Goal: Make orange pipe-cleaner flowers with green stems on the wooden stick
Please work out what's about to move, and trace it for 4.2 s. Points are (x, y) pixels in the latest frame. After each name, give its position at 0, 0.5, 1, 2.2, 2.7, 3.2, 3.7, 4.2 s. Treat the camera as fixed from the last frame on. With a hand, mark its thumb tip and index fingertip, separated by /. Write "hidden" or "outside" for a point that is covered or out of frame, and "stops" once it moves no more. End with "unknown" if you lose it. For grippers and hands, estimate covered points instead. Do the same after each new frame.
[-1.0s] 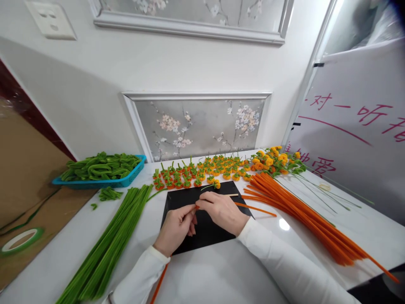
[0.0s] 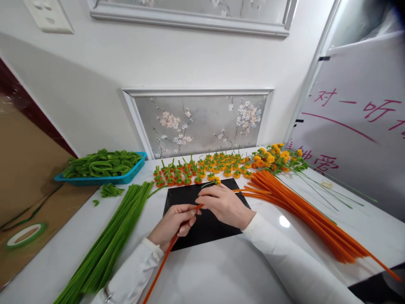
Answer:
right hand: (204, 205)/(197, 202) (207, 204)/(206, 213) (206, 199)/(203, 206) (205, 203)/(202, 208) (206, 211)/(210, 213) (204, 205)/(206, 212) (203, 210)/(208, 217) (207, 208)/(206, 210)

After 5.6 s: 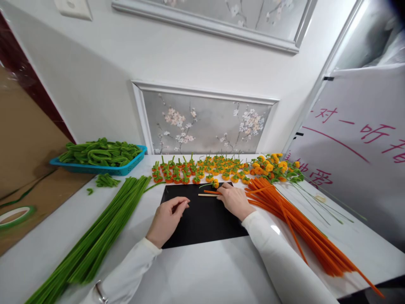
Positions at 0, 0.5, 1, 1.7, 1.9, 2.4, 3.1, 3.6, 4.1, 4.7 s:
long orange pipe cleaner: (253, 192) (192, 217) (199, 210) (258, 223) (251, 225) (196, 216) (200, 218) (204, 223) (201, 221) (200, 216)
wooden stick: (214, 195) (197, 211) (209, 223) (211, 199) (203, 194) (206, 202) (198, 212) (201, 219) (207, 223) (217, 215)
left hand: (188, 202)/(190, 202) (192, 213)/(193, 223) (197, 207)/(198, 234) (197, 208)/(193, 220) (193, 205)/(193, 213) (198, 209)/(194, 223) (196, 209)/(197, 228) (196, 221)/(194, 235) (193, 225)/(195, 233) (198, 216)/(202, 219)
right hand: (219, 195)/(219, 193) (206, 208)/(205, 211) (209, 204)/(203, 208) (203, 211)/(200, 220) (197, 222)/(200, 227) (205, 209)/(199, 212) (207, 211)/(202, 212) (208, 217)/(206, 220) (202, 211)/(202, 215) (205, 215)/(210, 224)

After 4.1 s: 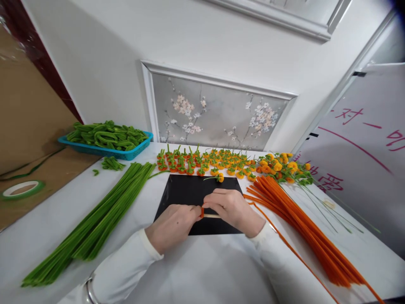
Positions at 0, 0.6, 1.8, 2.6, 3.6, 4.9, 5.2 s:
long orange pipe cleaner: (202, 212) (203, 207) (205, 213) (197, 200) (204, 203) (207, 207) (202, 199)
wooden stick: (212, 216) (225, 211) (225, 221) (211, 191) (221, 201) (228, 215) (218, 195)
left hand: (194, 215)/(195, 223) (201, 207)/(204, 211) (201, 209)/(204, 215) (192, 198)/(198, 194) (197, 202)/(207, 200) (199, 204)/(209, 204) (193, 197)/(203, 193)
right hand: (205, 203)/(204, 207) (208, 207)/(212, 216) (210, 204)/(213, 212) (206, 210)/(211, 214) (209, 211)/(212, 219) (215, 201)/(216, 210) (210, 213)/(218, 223)

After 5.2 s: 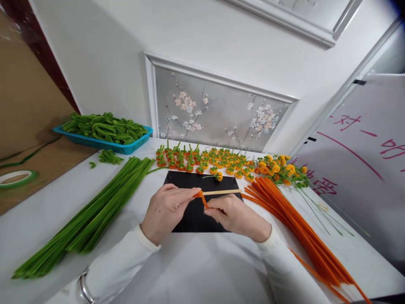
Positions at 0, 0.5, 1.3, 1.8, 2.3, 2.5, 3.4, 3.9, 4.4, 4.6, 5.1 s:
long orange pipe cleaner: (201, 196) (201, 199) (208, 204) (199, 195) (203, 198) (204, 199) (199, 210) (201, 209) (198, 204) (199, 206) (205, 212)
wooden stick: (218, 193) (208, 195) (227, 212) (213, 193) (210, 199) (212, 200) (207, 211) (220, 210) (210, 198) (207, 202) (220, 217)
left hand: (192, 194)/(203, 191) (187, 194)/(201, 193) (195, 200)/(207, 202) (185, 191)/(198, 190) (188, 195)/(202, 196) (189, 196)/(204, 197) (204, 214)/(196, 226) (201, 210)/(204, 209) (194, 203)/(198, 205) (196, 206)/(198, 208) (200, 210)/(202, 217)
right hand: (208, 211)/(216, 221) (205, 204)/(206, 206) (212, 201)/(211, 209) (206, 214)/(211, 223) (212, 193)/(208, 196) (212, 190)/(212, 200) (206, 203)/(208, 210) (212, 204)/(210, 209) (211, 222)/(223, 232) (212, 211)/(212, 219) (213, 196)/(217, 206)

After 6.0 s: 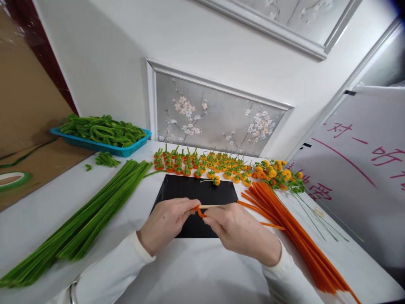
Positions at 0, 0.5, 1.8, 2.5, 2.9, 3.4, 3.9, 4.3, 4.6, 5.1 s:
long orange pipe cleaner: (199, 209) (203, 214) (198, 204) (203, 212) (205, 216) (200, 209) (195, 200) (196, 202) (197, 207) (196, 212)
wooden stick: (207, 207) (213, 216) (208, 200) (213, 215) (217, 219) (215, 205) (205, 192) (205, 196) (204, 204) (204, 206)
left hand: (194, 208)/(202, 209) (200, 214)/(206, 220) (195, 204)/(201, 202) (199, 212)/(201, 217) (202, 216)/(207, 218) (201, 211)/(210, 207) (197, 202)/(202, 201) (198, 204)/(200, 211) (198, 210)/(203, 216) (199, 211)/(197, 218)
right hand: (207, 219)/(212, 227) (208, 201)/(210, 206) (207, 220)/(209, 228) (209, 203)/(211, 209) (210, 211)/(211, 219) (211, 211)/(210, 217) (208, 207)/(205, 212) (208, 202)/(205, 207) (205, 201)/(202, 205) (205, 204)/(202, 210)

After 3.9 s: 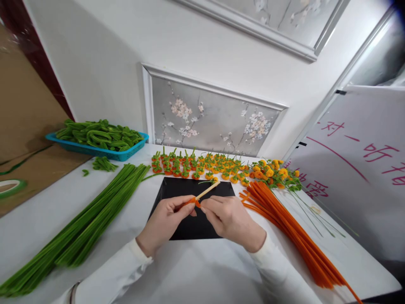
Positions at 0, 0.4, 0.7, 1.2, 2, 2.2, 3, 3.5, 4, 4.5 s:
long orange pipe cleaner: (194, 202) (194, 204) (195, 209) (195, 213) (206, 210) (207, 210) (196, 211) (195, 201) stops
wooden stick: (203, 193) (203, 198) (202, 205) (203, 208) (209, 216) (210, 213) (210, 207) (204, 191) stops
left hand: (195, 204)/(200, 203) (196, 206)/(199, 213) (197, 212)/(202, 217) (198, 213)/(196, 220) (198, 217)/(203, 217) (201, 216)/(204, 214) (203, 214)/(206, 213) (200, 201)/(199, 211) stops
right hand: (206, 208)/(204, 214) (206, 203)/(203, 208) (203, 202)/(200, 207) (204, 205)/(201, 211) (207, 209)/(206, 217) (207, 206)/(207, 211) (221, 190)/(207, 207) (202, 200)/(194, 194) (202, 199)/(196, 195) (202, 200)/(197, 201)

